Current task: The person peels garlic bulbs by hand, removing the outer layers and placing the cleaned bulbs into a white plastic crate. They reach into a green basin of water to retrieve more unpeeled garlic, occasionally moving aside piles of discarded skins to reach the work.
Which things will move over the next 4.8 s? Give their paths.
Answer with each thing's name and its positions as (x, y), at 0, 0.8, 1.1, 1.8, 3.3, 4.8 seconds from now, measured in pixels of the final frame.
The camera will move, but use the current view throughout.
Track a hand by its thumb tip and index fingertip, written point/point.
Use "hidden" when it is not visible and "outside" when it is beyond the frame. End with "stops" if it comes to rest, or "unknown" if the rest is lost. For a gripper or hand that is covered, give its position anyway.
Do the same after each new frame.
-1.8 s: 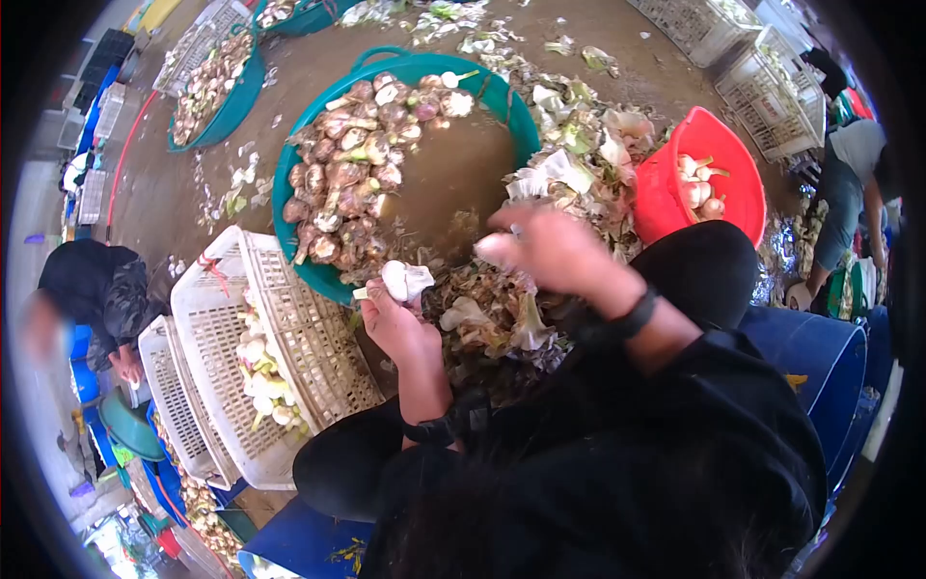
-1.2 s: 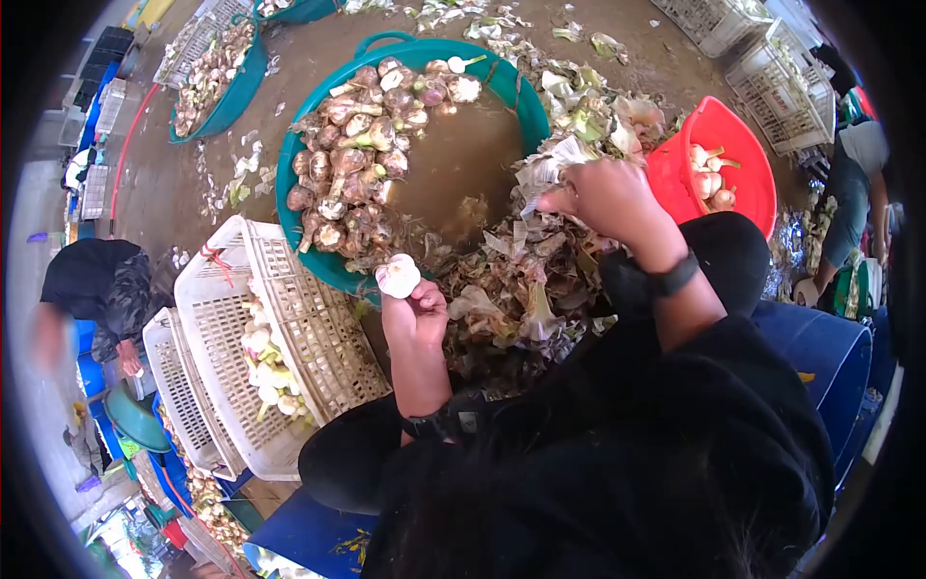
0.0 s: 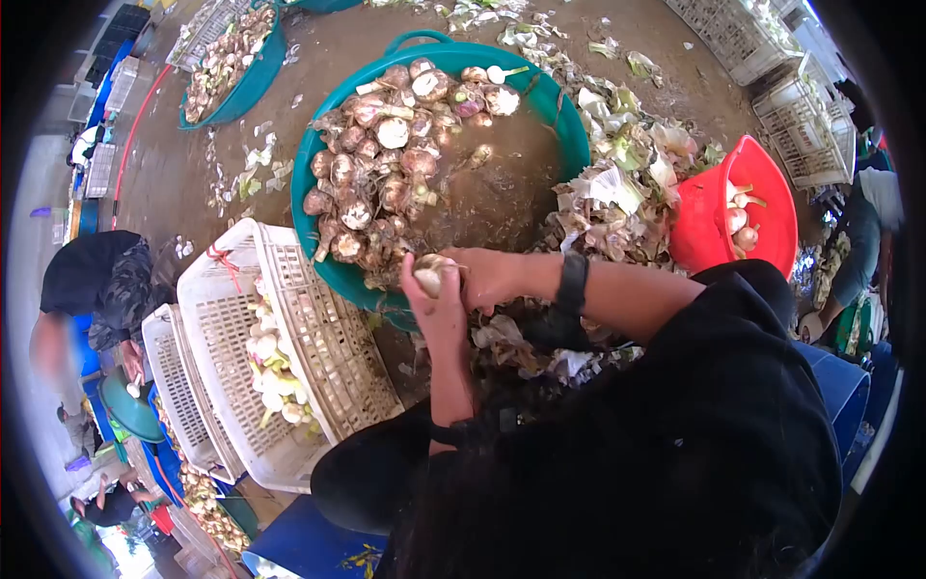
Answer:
garlic bulb with green stem: (433, 274) (467, 296) (489, 259) (428, 307) hidden hidden
left hand: (440, 260)/(421, 251) (475, 295)/(463, 264) (500, 305)/(502, 277) (386, 299)/(412, 290) (459, 278)/(461, 274) (434, 287)/(459, 283)
right hand: (450, 301)/(445, 294) (489, 295)/(492, 283) (507, 258)/(497, 273) (446, 324)/(432, 301) (487, 307)/(493, 301) (504, 263)/(493, 264)

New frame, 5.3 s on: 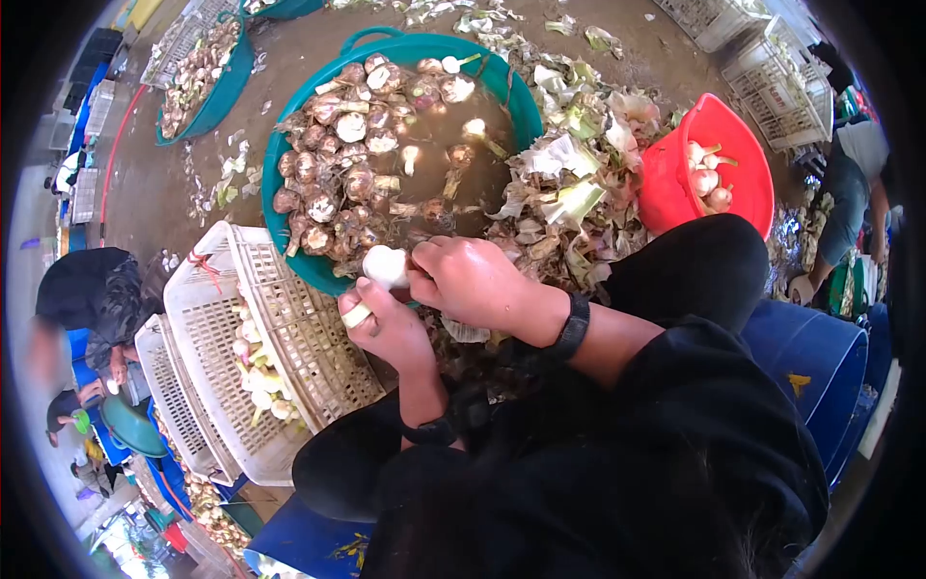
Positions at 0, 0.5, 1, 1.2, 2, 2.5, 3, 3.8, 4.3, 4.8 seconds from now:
blemished garlic bulb: (385, 268) (382, 273) (370, 279) (380, 278) (480, 173) hidden hidden hidden hidden hidden
garlic bulb with thin green stem: (475, 130) (475, 130) (475, 130) (475, 130) (475, 130) (407, 174) (401, 272) (420, 248) (428, 267) (382, 272)
left hand: (363, 277)/(376, 280) (362, 279)/(383, 273) (361, 290)/(380, 299) (359, 288)/(380, 302) (329, 289)/(380, 268) (355, 248)/(375, 241) (386, 251)/(396, 245) (428, 263)/(411, 235) (397, 259)/(401, 261) (355, 272)/(374, 265)
right hand: (418, 272)/(429, 269) (442, 254)/(469, 252) (409, 279)/(410, 270) (423, 262)/(426, 258) (500, 114)/(428, 147) (426, 172)/(430, 190) (428, 270)/(437, 289) (437, 225)/(426, 236) (437, 243)/(430, 232) (478, 292)/(494, 279)

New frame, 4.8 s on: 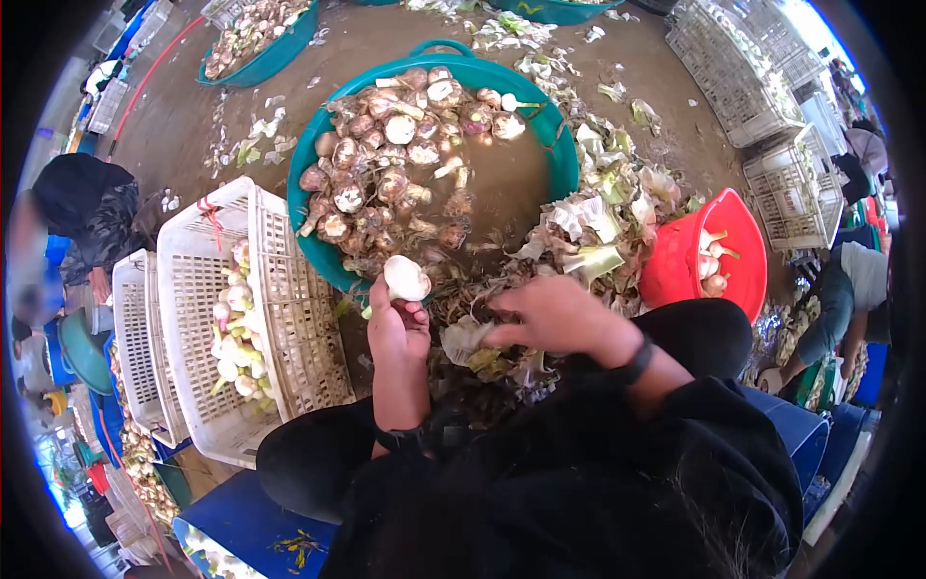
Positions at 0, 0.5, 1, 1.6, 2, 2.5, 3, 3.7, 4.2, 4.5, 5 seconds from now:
garlic bulb with thin green stem: (405, 278) (398, 270) (370, 284) (373, 281) (268, 328) hidden hidden hidden hidden hidden hidden
garlic bulb with thick green stem: hidden hidden hidden (447, 227) (447, 227) (420, 246) (433, 287) (481, 326) (403, 289) (349, 265) (366, 287)
left hand: (380, 270)/(399, 269) (391, 267)/(389, 293) (326, 283)/(352, 288) (340, 274)/(356, 300) (247, 343)/(272, 315) (397, 242)/(403, 250) (418, 257)/(423, 249) (451, 294)/(459, 267) (414, 312)/(422, 271) (305, 277)/(329, 265) (372, 249)/(403, 251)
right hand: (501, 320)/(517, 311) (430, 269)/(440, 265) (442, 258)/(445, 260) (401, 268)/(401, 271) (461, 285)/(468, 282) (438, 251)/(444, 259) (453, 286)/(452, 310) (481, 309)/(482, 320) (434, 259)/(423, 266) (447, 285)/(425, 275) (422, 234)/(405, 237)

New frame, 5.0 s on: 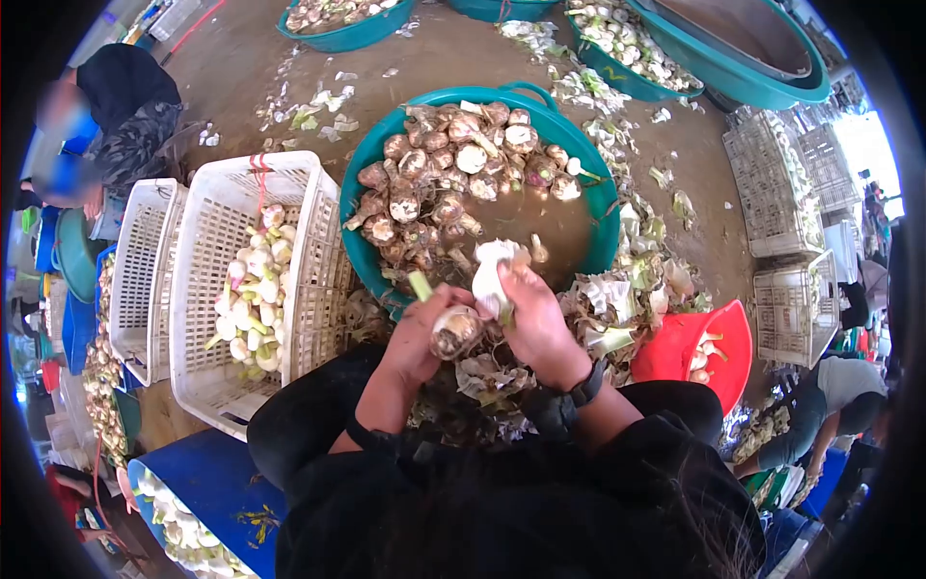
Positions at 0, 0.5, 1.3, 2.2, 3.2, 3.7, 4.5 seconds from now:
garlic bulb with thick green stem: (454, 330) (438, 311) (393, 298) (290, 212) stops
small garlic bulb: hidden hidden hidden (436, 303) (445, 315) (484, 293) (445, 329)
left hand: (441, 282)/(466, 292) (423, 285)/(431, 270) (361, 289)/(389, 284) (422, 276)/(431, 294) (436, 291)/(453, 275) (462, 305)/(465, 291) (425, 292)/(433, 309)
right hand: (495, 286)/(477, 283) (474, 307)/(468, 287) (419, 330)/(418, 295) (449, 304)/(443, 302) (470, 304)/(461, 320) (492, 292)/(482, 297) (465, 326)/(457, 312)

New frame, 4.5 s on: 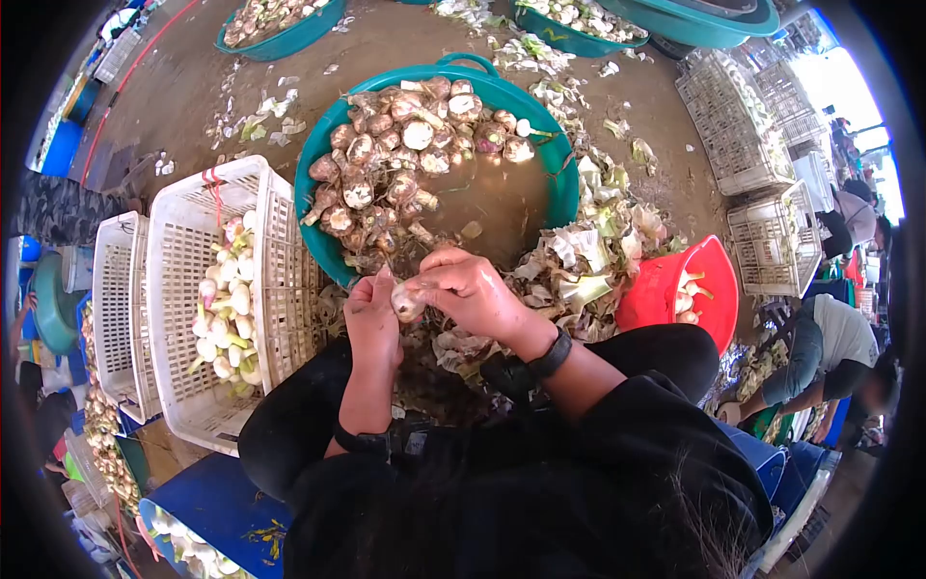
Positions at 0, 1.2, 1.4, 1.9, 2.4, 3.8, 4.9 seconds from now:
purple garlic bulb: hidden (405, 272) (391, 248) (401, 282) (412, 287) (425, 316) (394, 269)
left hand: (383, 267)/(394, 282) (377, 258)/(369, 268) (389, 253)/(377, 254) (415, 276)/(393, 273) (422, 281)/(408, 272) (433, 299)/(443, 296) (370, 267)/(388, 261)
right hand: (426, 292)/(416, 279) (405, 251)/(407, 252) (402, 256)/(402, 237) (423, 288)/(430, 291) (427, 299)/(435, 296) (455, 330)/(465, 329) (517, 303)/(501, 287)

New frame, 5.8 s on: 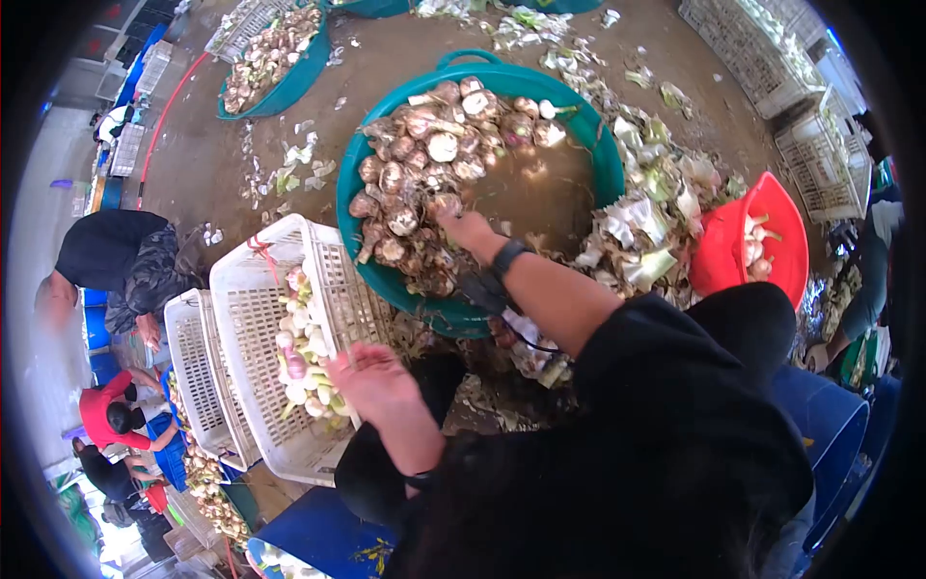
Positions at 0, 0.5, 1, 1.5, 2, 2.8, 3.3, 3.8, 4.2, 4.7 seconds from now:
large garlic bulb with thick stem: (444, 208) (447, 296) (464, 307) (474, 307) (511, 311) (448, 327) (406, 328) hidden hidden hidden
muddy garlic bulb: hidden hidden hidden hidden hidden hidden hidden (523, 159) (457, 293) (478, 321)
left hand: (322, 363)/(341, 352) (449, 277)/(446, 267) (451, 292)/(447, 273) (463, 302)/(457, 271) (521, 337)/(517, 296) (402, 299)/(418, 311) (390, 320)/(408, 307) (333, 347)/(355, 334) (445, 282)/(434, 271) (474, 296)/(486, 295)
right hand: (450, 214)/(453, 221) (481, 306)/(488, 304) (488, 304)/(484, 310) (491, 298)/(485, 321) (538, 303)/(519, 297) (463, 308)/(453, 292) (508, 366)/(504, 352) (527, 178)/(526, 161) (475, 298)/(473, 288) (509, 321)/(516, 316)

